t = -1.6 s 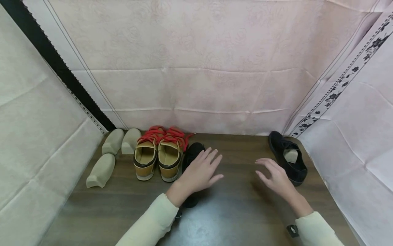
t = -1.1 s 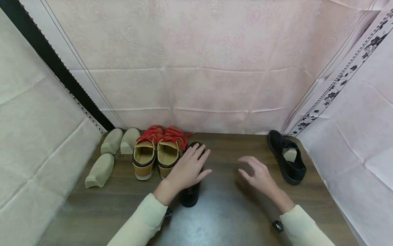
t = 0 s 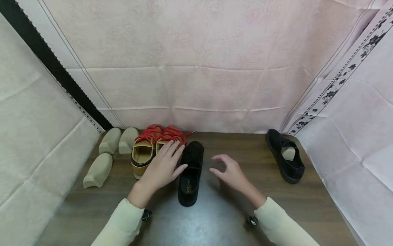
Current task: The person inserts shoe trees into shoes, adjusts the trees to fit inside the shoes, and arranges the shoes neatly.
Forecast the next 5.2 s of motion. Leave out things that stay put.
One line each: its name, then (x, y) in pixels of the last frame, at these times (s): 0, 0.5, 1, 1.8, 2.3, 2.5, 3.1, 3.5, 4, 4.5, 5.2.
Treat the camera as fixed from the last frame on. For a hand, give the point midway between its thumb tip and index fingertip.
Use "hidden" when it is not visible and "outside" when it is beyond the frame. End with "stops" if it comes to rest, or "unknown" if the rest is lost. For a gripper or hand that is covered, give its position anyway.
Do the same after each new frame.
left hand: (184, 155) (175, 155) (163, 156) (141, 157) (125, 157) (116, 158) (100, 164) (95, 170) (94, 175) (93, 175) (90, 174)
right hand: (210, 164) (200, 166) stops

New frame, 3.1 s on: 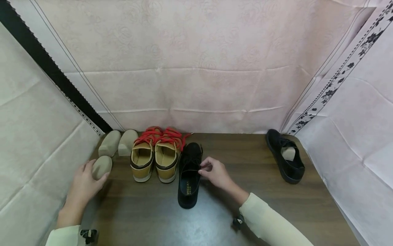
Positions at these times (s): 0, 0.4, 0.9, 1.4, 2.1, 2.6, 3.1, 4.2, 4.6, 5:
beige shoe tree: (99, 171) (99, 171) (99, 172) (98, 171) (97, 170) (97, 166) (103, 159) (120, 151) (129, 150) (138, 152)
left hand: (99, 167) (95, 173) (94, 177) (93, 177) (90, 177) (90, 173) (95, 167) (111, 159) (119, 158) (127, 157)

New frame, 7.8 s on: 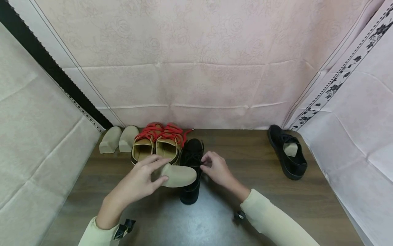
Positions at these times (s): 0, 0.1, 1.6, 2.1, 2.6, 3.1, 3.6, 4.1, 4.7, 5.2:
beige shoe tree: (177, 176) (176, 176) (188, 177) (191, 176) (191, 177) (192, 175) (193, 173) stops
left hand: (169, 169) (170, 170) (191, 177) (193, 174) (191, 175) (192, 173) (193, 171) stops

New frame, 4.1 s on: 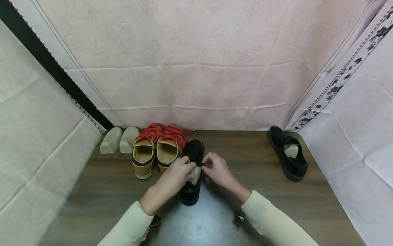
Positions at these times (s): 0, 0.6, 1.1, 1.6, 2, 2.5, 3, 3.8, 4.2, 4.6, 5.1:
left hand: (194, 173) (195, 171) (194, 170) (193, 170) (193, 169) (194, 167) (194, 165) (194, 164) (194, 163) (193, 163) (187, 158)

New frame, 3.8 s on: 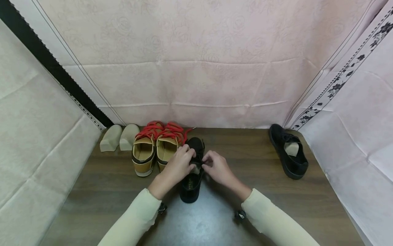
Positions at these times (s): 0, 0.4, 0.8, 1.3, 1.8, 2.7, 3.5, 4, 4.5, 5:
black lace-up shoe: (192, 170) (192, 170) (192, 170) (191, 170) (191, 170) (191, 170) (194, 171) (201, 171) (209, 172) (217, 172)
left hand: (194, 162) (194, 161) (193, 161) (187, 156) (182, 156) (179, 159) unknown
right hand: (201, 163) (201, 163) (200, 164) (196, 170) (189, 190) (187, 193) (192, 193) (200, 193) (209, 195) (219, 196)

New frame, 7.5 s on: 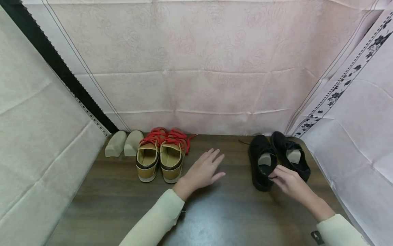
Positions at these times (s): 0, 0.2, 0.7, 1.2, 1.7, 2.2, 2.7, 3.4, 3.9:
black lace-up shoe: (262, 163) (264, 162) (267, 160) stops
right hand: (269, 179) (271, 177) (276, 175) (281, 174) (284, 175) (286, 174) (286, 175) (278, 172) (267, 170)

